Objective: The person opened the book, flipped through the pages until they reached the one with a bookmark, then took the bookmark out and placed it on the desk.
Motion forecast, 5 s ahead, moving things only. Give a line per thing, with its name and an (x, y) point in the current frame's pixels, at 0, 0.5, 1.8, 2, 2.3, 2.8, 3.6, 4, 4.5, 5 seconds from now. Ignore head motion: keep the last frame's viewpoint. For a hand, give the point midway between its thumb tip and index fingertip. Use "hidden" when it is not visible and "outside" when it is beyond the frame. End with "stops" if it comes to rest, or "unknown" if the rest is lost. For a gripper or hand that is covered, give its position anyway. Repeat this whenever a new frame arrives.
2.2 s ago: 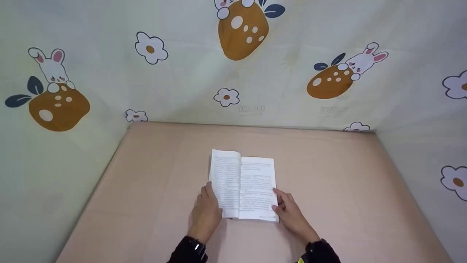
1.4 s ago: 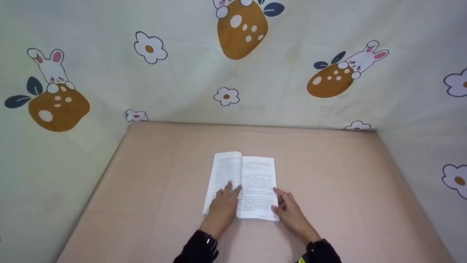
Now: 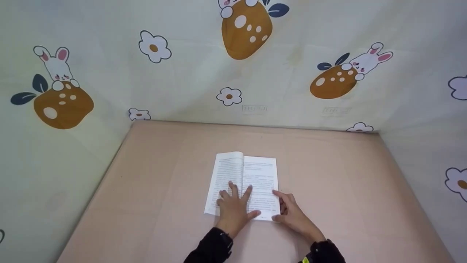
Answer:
left hand: (253, 202) (253, 201) (254, 205) (254, 204) (253, 204) (251, 201) (247, 198) (241, 192) (237, 196) (230, 195)

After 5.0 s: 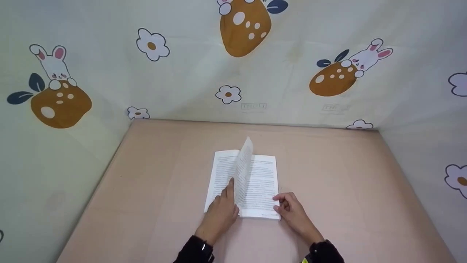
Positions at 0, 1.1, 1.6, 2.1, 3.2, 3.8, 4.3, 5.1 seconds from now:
left hand: (230, 193) (229, 200) (232, 198) (246, 204) (257, 205) stops

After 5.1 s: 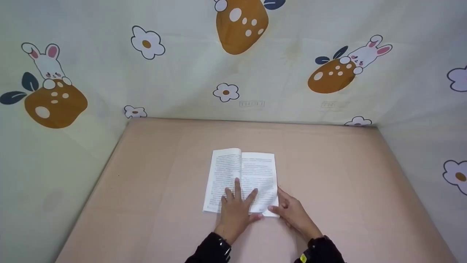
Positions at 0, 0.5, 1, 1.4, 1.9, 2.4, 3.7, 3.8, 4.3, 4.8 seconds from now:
left hand: (256, 205) (250, 200) (241, 196) (232, 193) (219, 202) (212, 194) (231, 197) (231, 196) (244, 200) (244, 201)

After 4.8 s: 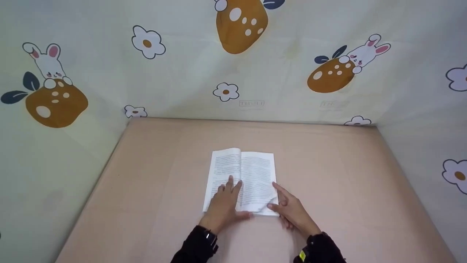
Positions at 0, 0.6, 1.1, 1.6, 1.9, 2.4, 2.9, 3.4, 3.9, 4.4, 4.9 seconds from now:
left hand: (243, 200) (238, 198) (233, 194) (225, 196) (221, 199) (211, 199) (208, 194) (226, 195) (234, 191) (241, 197) (245, 200)

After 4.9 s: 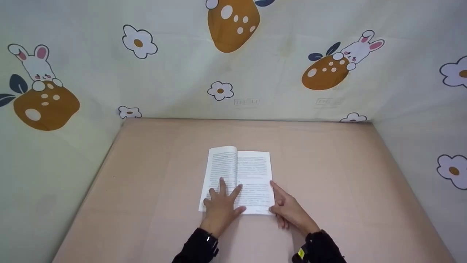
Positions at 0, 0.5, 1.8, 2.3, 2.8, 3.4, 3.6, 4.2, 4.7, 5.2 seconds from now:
left hand: (241, 199) (241, 200) (242, 203) (240, 202) (236, 196) (224, 191) (220, 193) (211, 196) (211, 190) (218, 193)

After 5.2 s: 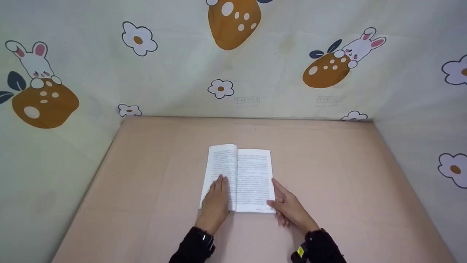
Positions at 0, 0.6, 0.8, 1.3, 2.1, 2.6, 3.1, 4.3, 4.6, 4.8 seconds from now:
left hand: (219, 191) (224, 189) (233, 190) (243, 198) (243, 198) (244, 198) (244, 200) (240, 195) (238, 193) (235, 191)

